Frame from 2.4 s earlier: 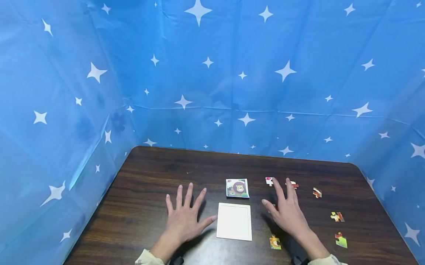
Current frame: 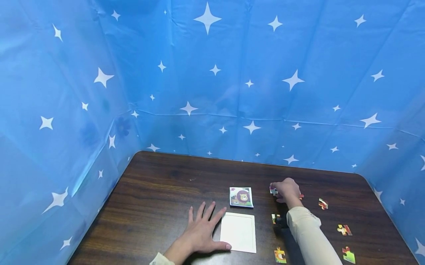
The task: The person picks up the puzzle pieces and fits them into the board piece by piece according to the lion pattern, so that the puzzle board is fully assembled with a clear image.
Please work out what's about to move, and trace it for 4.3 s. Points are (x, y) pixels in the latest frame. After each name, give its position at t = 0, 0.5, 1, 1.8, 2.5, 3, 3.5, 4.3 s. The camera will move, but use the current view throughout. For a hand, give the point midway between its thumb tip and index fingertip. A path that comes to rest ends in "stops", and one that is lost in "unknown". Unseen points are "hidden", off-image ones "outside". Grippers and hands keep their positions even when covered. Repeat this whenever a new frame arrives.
white puzzle piece with pink spot: (274, 191) (272, 192) (272, 191) (273, 190) (272, 187) (257, 196) (240, 208) (229, 217)
right hand: (265, 184) (263, 186) (263, 186) (267, 184) (265, 181) (251, 188) (236, 199) (226, 208)

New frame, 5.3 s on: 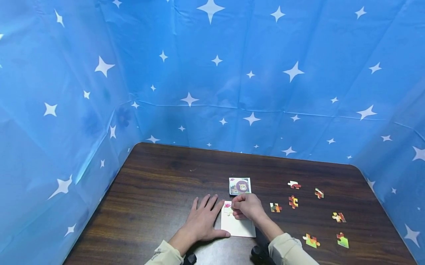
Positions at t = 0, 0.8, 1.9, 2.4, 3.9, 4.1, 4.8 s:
white puzzle piece with red mane: (294, 185) (294, 185) (294, 185) (294, 185) (284, 183) stops
right hand: (226, 199) (231, 192) (287, 166) (295, 171) (276, 178) stops

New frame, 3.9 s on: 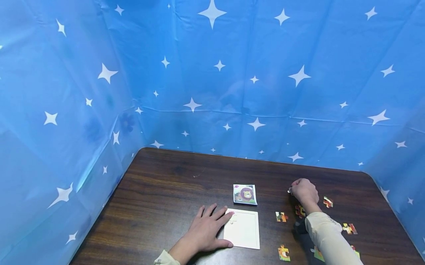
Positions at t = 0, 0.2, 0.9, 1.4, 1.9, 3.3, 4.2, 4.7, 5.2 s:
white puzzle piece with red mane: (290, 191) (289, 192) (290, 192) (293, 192) (289, 187) (249, 213) (242, 216) stops
right hand: (283, 185) (282, 185) (281, 184) (284, 181) (280, 177) (245, 201) (238, 205) stops

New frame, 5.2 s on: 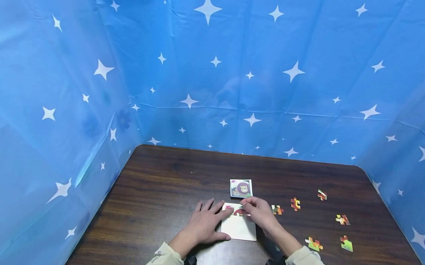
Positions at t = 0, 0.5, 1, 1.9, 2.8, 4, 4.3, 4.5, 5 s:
red, white and dark green puzzle piece: (322, 194) (322, 194) (322, 194) (322, 194) (321, 196) hidden hidden hidden (307, 189)
right hand: (235, 197) (235, 198) (248, 186) (307, 171) (313, 184) (303, 182) (303, 182) (302, 183) (294, 178)

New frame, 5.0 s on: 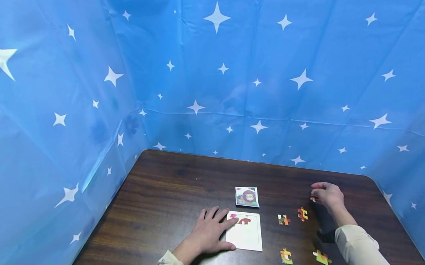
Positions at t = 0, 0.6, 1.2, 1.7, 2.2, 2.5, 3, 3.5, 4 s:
red, white and dark green puzzle piece: (314, 198) (293, 205) (264, 215) (253, 218) stops
right hand: (301, 186) (278, 190) (253, 200) (244, 206) (248, 203) (246, 206) (253, 201) (276, 198) (282, 200)

